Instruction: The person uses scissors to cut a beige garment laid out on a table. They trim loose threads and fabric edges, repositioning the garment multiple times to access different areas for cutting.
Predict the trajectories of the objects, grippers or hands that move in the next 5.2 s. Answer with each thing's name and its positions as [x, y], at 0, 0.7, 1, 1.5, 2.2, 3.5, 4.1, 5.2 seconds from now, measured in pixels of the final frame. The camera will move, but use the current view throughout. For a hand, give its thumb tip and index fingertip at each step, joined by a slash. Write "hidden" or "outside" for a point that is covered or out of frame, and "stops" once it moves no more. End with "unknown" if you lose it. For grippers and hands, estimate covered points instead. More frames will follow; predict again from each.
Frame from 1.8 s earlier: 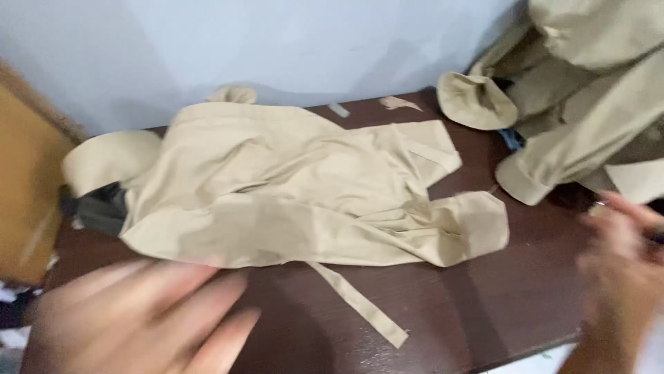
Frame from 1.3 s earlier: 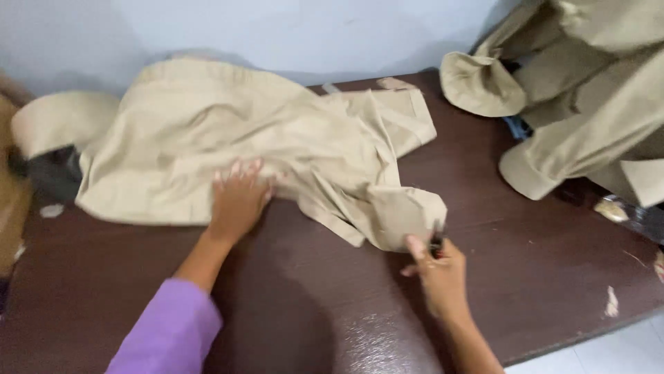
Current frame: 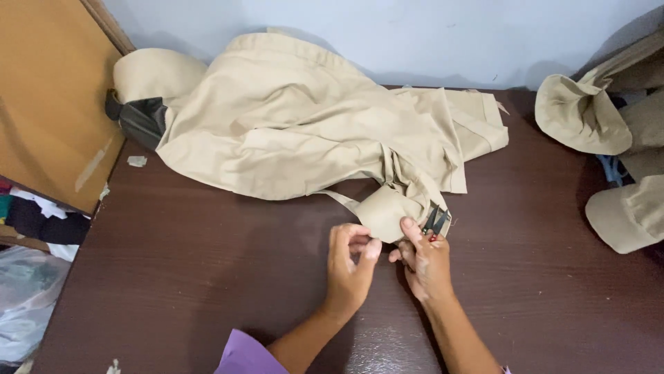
black and red thread snips: [435, 223] [424, 230] [417, 244] [398, 256] [393, 244] [417, 231] [421, 223] [445, 224]
left hand: [375, 240]/[366, 231] [380, 212]/[387, 222] [381, 219]/[383, 229] [382, 221]/[384, 233] [391, 197]/[395, 196] [384, 209]/[379, 211] [393, 215]/[395, 207] [398, 212]/[400, 199]
right hand: [402, 220]/[403, 231] [403, 224]/[397, 227] [396, 243]/[393, 246] [385, 261]/[379, 260] [384, 245]/[380, 249] [406, 234]/[407, 210] [410, 224]/[423, 215] [425, 220]/[423, 226]

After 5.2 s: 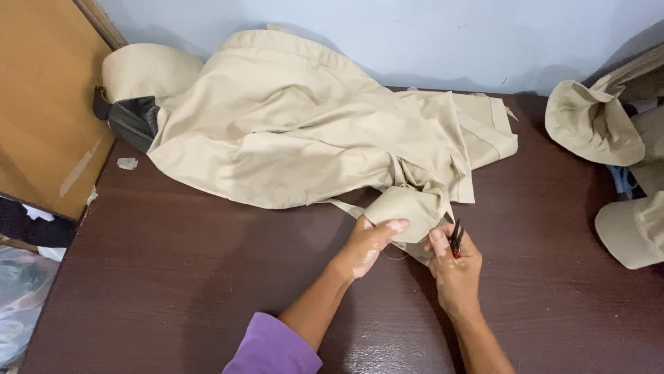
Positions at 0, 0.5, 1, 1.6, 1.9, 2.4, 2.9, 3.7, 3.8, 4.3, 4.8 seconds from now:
black and red thread snips: [455, 239] [451, 236] [449, 247] [429, 233] [419, 233] [418, 236] [415, 237] [428, 270] [422, 285] [435, 259] [425, 236]
left hand: [405, 223]/[407, 208] [392, 230]/[373, 257] [401, 243]/[409, 231] [385, 222]/[388, 221] [391, 244]/[403, 222] [393, 249]/[403, 224] [395, 251]/[406, 228] [396, 238]/[405, 226] [398, 238]/[398, 220] [409, 252]/[411, 238] [405, 240]/[404, 225]
right hand: [433, 233]/[431, 239] [425, 233]/[427, 246] [421, 243]/[419, 258] [423, 239]/[432, 230] [415, 243]/[425, 228] [413, 241]/[422, 234] [408, 243]/[421, 233] [406, 267]/[407, 274] [395, 279]/[413, 301] [428, 246]/[421, 239] [409, 243]/[424, 231]

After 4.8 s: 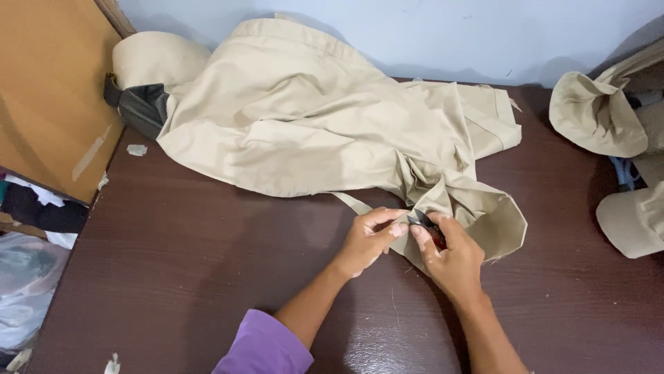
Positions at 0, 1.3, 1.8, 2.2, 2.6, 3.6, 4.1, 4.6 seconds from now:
black and red thread snips: [427, 223] [422, 226] [422, 224] [418, 226] [420, 225] [464, 222] [415, 276] [445, 239]
left hand: [408, 226]/[407, 212] [398, 221]/[404, 210] [397, 221]/[405, 209] [400, 220]/[399, 212] [406, 226]/[406, 215] [389, 209]/[387, 213] [364, 199]/[372, 191] [407, 225]/[410, 210]
right hand: [411, 229]/[427, 218] [414, 230]/[427, 220] [414, 228]/[426, 221] [409, 231]/[423, 220] [412, 229]/[425, 221] [430, 213]/[432, 217] [389, 298]/[389, 300] [409, 232]/[418, 250]

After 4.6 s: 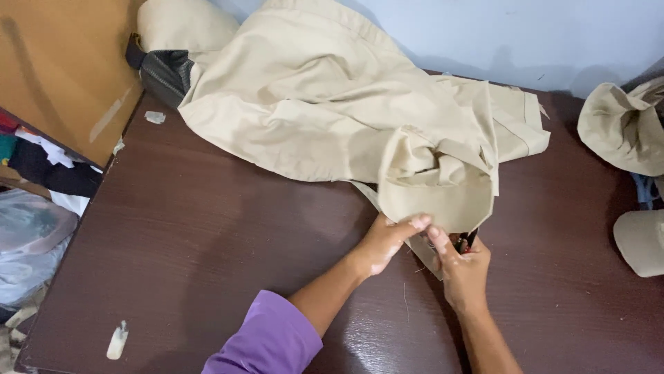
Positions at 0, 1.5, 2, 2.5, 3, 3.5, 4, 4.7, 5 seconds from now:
black and red thread snips: [468, 240] [508, 222] [529, 229] [512, 239] [520, 229] hidden hidden hidden hidden
left hand: [429, 221]/[432, 207] [355, 166]/[384, 165] [366, 179]/[388, 180] [365, 175]/[386, 171] [434, 237]/[428, 238] [361, 164]/[372, 161] [364, 167]/[372, 162] [365, 168]/[376, 165] [363, 167]/[372, 159]
right hand: [432, 229]/[438, 248] [484, 218]/[480, 218] [511, 214]/[502, 215] [496, 217]/[493, 216] [496, 215]/[495, 217] [420, 256]/[409, 231] [461, 369]/[436, 315] [456, 308]/[454, 275] [424, 334]/[407, 293]

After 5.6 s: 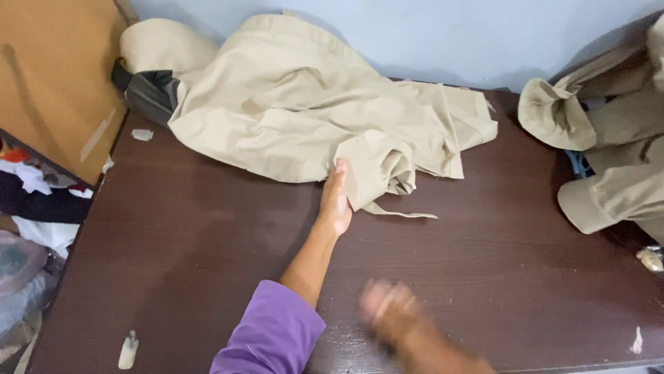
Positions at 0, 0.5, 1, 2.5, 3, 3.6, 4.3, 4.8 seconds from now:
beige long-sleeved shirt: [320, 112] [322, 109] [326, 110] [324, 109] [323, 109] [322, 107] [322, 106] [336, 106]
black and red thread snips: hidden [392, 188] [391, 186] [425, 198] [415, 205] [456, 190] [440, 203] [445, 188]
left hand: [340, 165]/[345, 156] [332, 151]/[353, 151] [338, 148]/[363, 152] [395, 184]/[402, 186] [377, 168]/[382, 163] [407, 195]/[409, 192] [410, 199]/[411, 194] [419, 230]/[413, 238]
right hand: [372, 302]/[371, 306] [384, 190]/[389, 190] [383, 192]/[395, 186] [418, 196]/[420, 195] [392, 197]/[395, 188] [450, 186]/[448, 181] [419, 196]/[416, 189] [427, 185]/[426, 187]

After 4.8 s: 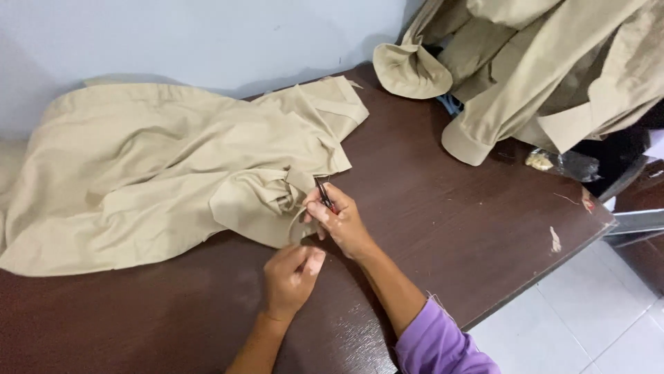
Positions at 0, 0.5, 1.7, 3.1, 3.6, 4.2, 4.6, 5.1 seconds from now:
black and red thread snips: [326, 197] [322, 214] [319, 211] [317, 210] [316, 206] [337, 190] [335, 200] [325, 202]
left hand: [318, 251]/[319, 260] [285, 225]/[291, 222] [285, 220]/[285, 207] [292, 226]/[286, 218] [296, 226]/[291, 217] [303, 229]/[304, 230] [311, 231]/[306, 240] [293, 230]/[292, 232]
right hand: [307, 203]/[308, 205] [308, 214]/[304, 211] [318, 222]/[324, 216] [309, 217]/[311, 213] [310, 211]/[309, 214] [322, 202]/[322, 206] [329, 207]/[335, 202] [312, 208]/[309, 211]

